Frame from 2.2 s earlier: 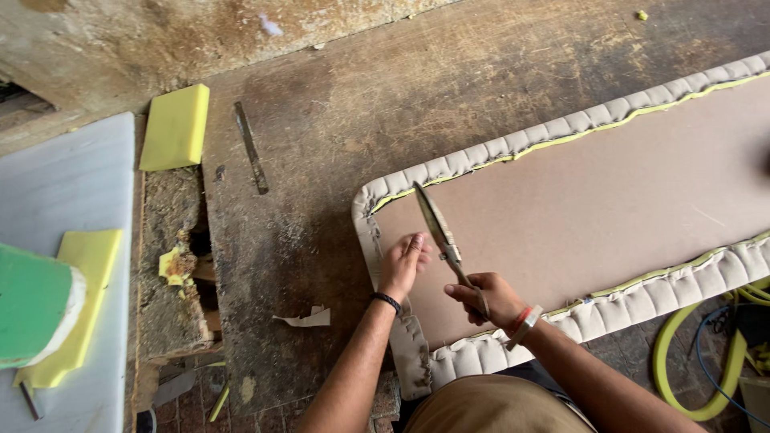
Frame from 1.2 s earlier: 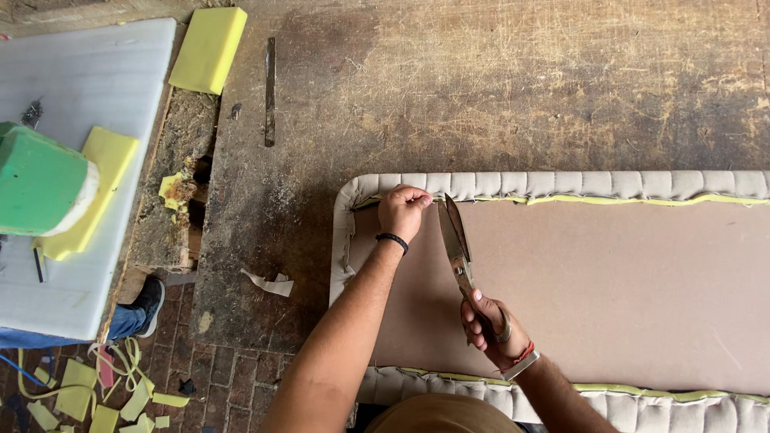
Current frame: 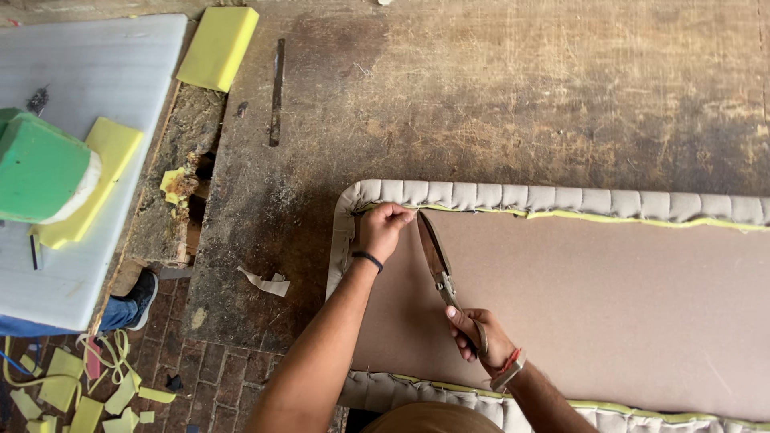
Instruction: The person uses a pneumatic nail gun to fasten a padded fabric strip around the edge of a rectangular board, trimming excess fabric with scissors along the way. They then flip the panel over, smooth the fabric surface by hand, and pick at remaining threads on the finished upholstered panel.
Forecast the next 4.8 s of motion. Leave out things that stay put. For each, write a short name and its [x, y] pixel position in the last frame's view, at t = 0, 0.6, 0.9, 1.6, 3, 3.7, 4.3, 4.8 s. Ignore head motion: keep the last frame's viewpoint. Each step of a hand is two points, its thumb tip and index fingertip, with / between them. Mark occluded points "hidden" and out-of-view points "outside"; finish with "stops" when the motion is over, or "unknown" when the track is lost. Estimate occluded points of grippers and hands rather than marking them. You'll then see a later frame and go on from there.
large metal scissors: [444, 284] [432, 280] [415, 280] [520, 368] [741, 339] [650, 328] [520, 362] [521, 318]
left hand: [410, 212]/[409, 213] [305, 227]/[265, 211] [359, 240]/[353, 215] [509, 404]/[518, 397] [718, 362]/[722, 364] [656, 360]/[662, 357] [539, 384]/[541, 379] [525, 342]/[527, 345]
right hand: [448, 308]/[457, 334] [427, 307]/[435, 334] [406, 310]/[412, 337] [468, 401]/[466, 397] outside [767, 374]/outside [750, 335]/outside outside

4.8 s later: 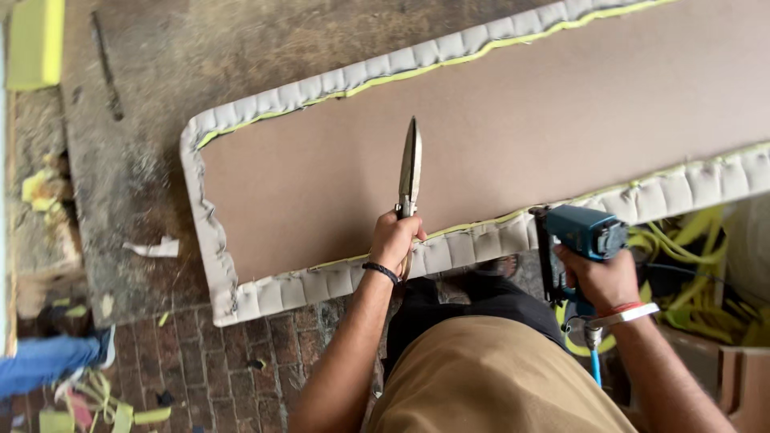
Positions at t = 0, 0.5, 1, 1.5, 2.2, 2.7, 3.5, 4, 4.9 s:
large metal scissors: [407, 202] [427, 202] [410, 186] [422, 187] [379, 195] [377, 190] [339, 191] [331, 189] [305, 203]
blue pneumatic nail gun: [577, 247] [552, 250] [550, 236] [518, 241] [482, 250] [457, 257] [413, 268] [385, 277] [345, 280]
left hand: [416, 222]/[419, 224] [426, 221]/[428, 229] [416, 201]/[420, 204] [431, 199]/[434, 204] [388, 207]/[392, 212] [391, 199]/[395, 205] [353, 203]/[358, 207] [350, 201]/[356, 204] [318, 211]/[322, 217]
right hand: [555, 248]/[561, 255] [535, 252]/[550, 252] [529, 233]/[539, 243] [511, 238]/[527, 248] [479, 250]/[494, 258] [450, 259]/[470, 264] [414, 271]/[438, 272] [386, 278]/[406, 275] [348, 284]/[375, 282]

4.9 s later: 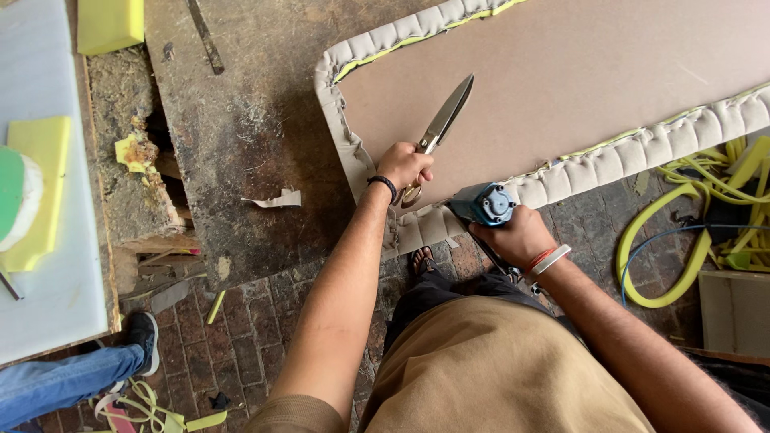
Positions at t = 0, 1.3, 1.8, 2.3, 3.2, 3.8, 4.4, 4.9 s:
large metal scissors: [427, 143] [372, 129] [304, 191] [283, 183] hidden hidden hidden hidden
blue pneumatic nail gun: [486, 214] [444, 212] [436, 173] [442, 174] outside outside outside outside
left hand: [428, 158]/[429, 166] [381, 147]/[384, 153] [319, 196]/[317, 202] [358, 161]/[338, 141] [608, 186]/[621, 169] [688, 130]/[700, 117] outside outside
right hand: [471, 227]/[493, 225] [436, 231]/[448, 222] [430, 190]/[444, 183] [435, 195]/[447, 189] outside outside outside outside

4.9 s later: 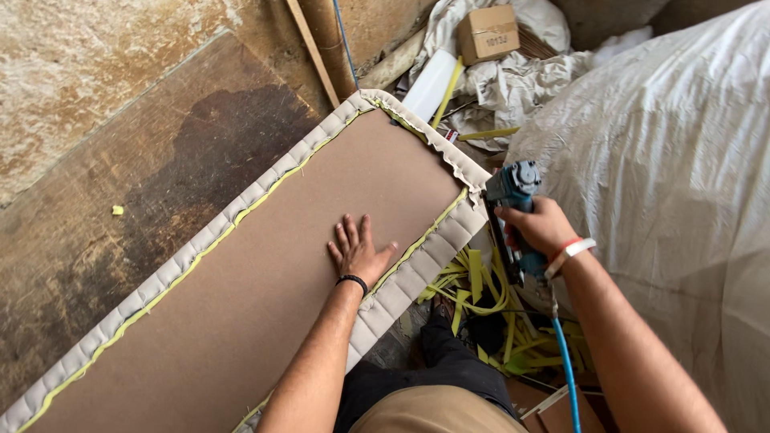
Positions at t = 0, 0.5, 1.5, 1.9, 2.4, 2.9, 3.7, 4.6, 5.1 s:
blue pneumatic nail gun: [514, 210] [499, 194] [507, 213] [504, 201] [452, 138] [450, 139] [449, 132] [390, 101] [376, 110]
left hand: [396, 251]/[363, 214] [399, 262]/[365, 222] [404, 268]/[373, 223] [392, 212]/[356, 173] [396, 226]/[354, 181] [399, 225]/[358, 179] [401, 220]/[360, 176] [404, 223]/[364, 179] [404, 224]/[367, 179]
right hand: [499, 213]/[507, 224] [486, 197]/[499, 208] [495, 212]/[502, 221] [486, 199]/[501, 214] [436, 138]/[447, 145] [435, 143]/[448, 148] [435, 138]/[449, 142] [373, 110]/[385, 113] [360, 119]/[373, 122]

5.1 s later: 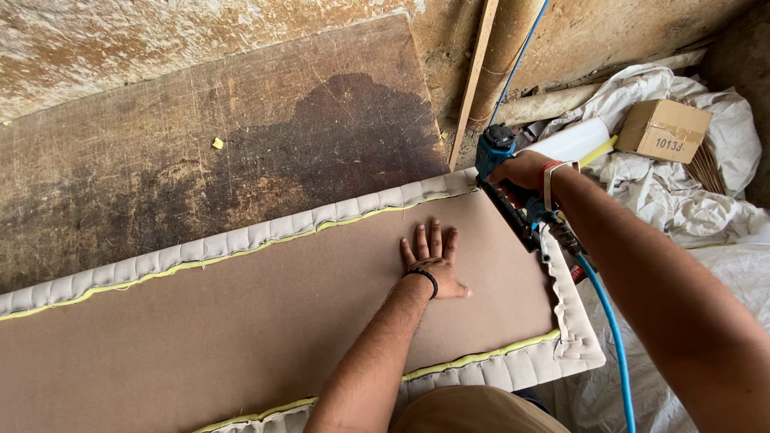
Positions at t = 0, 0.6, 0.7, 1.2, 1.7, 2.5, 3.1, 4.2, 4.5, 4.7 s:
blue pneumatic nail gun: [507, 177] [477, 183] [476, 182] [443, 187] [410, 187] [363, 209] [352, 211] [393, 252] [320, 325] [270, 372]
left hand: [464, 296]/[453, 229] [463, 290]/[454, 230] [432, 266]/[417, 218] [367, 244]/[343, 212] [365, 245]/[341, 216] [344, 246]/[320, 222] [291, 262]/[269, 251] [282, 386]/[279, 377] outside outside
right hand: [485, 177]/[496, 187] [457, 186]/[473, 197] [454, 183]/[468, 193] [424, 193]/[439, 199] [392, 199]/[408, 205] [350, 217]/[366, 223] [337, 222]/[352, 228] [375, 263]/[389, 268] [308, 338]/[320, 334] [262, 390]/[280, 382]

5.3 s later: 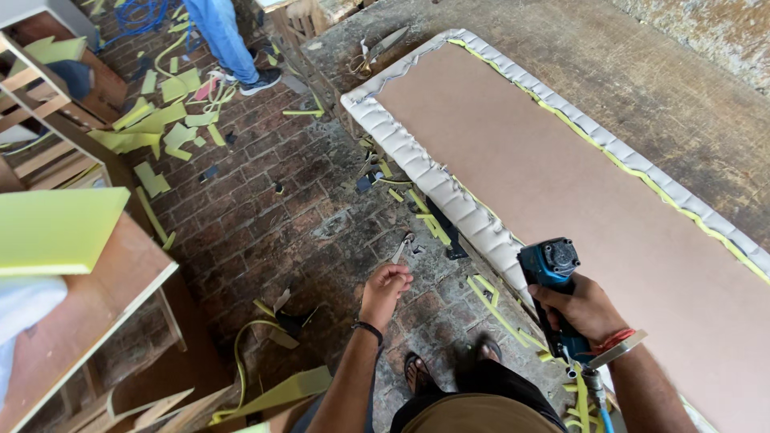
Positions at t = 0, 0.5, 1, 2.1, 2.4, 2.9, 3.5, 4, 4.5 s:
blue pneumatic nail gun: [555, 290] [553, 212] [593, 270] outside outside hidden hidden hidden hidden
long upholstered panel: [602, 235] [602, 235] [602, 235] [602, 235] [602, 235] [602, 235] [602, 235] [602, 235] [685, 297]
left hand: [402, 275]/[407, 271] [405, 214]/[409, 213] [483, 180]/[489, 182] [404, 365]/[404, 374] [400, 374]/[399, 382] [465, 309]/[467, 317] [527, 235]/[530, 240] [621, 238]/[641, 214] [630, 221]/[604, 196]
right hand: [532, 290]/[545, 302] [539, 218]/[542, 215] [574, 264]/[586, 265] outside outside [414, 340]/[417, 359] [531, 286]/[546, 307] [601, 378]/[624, 391] outside

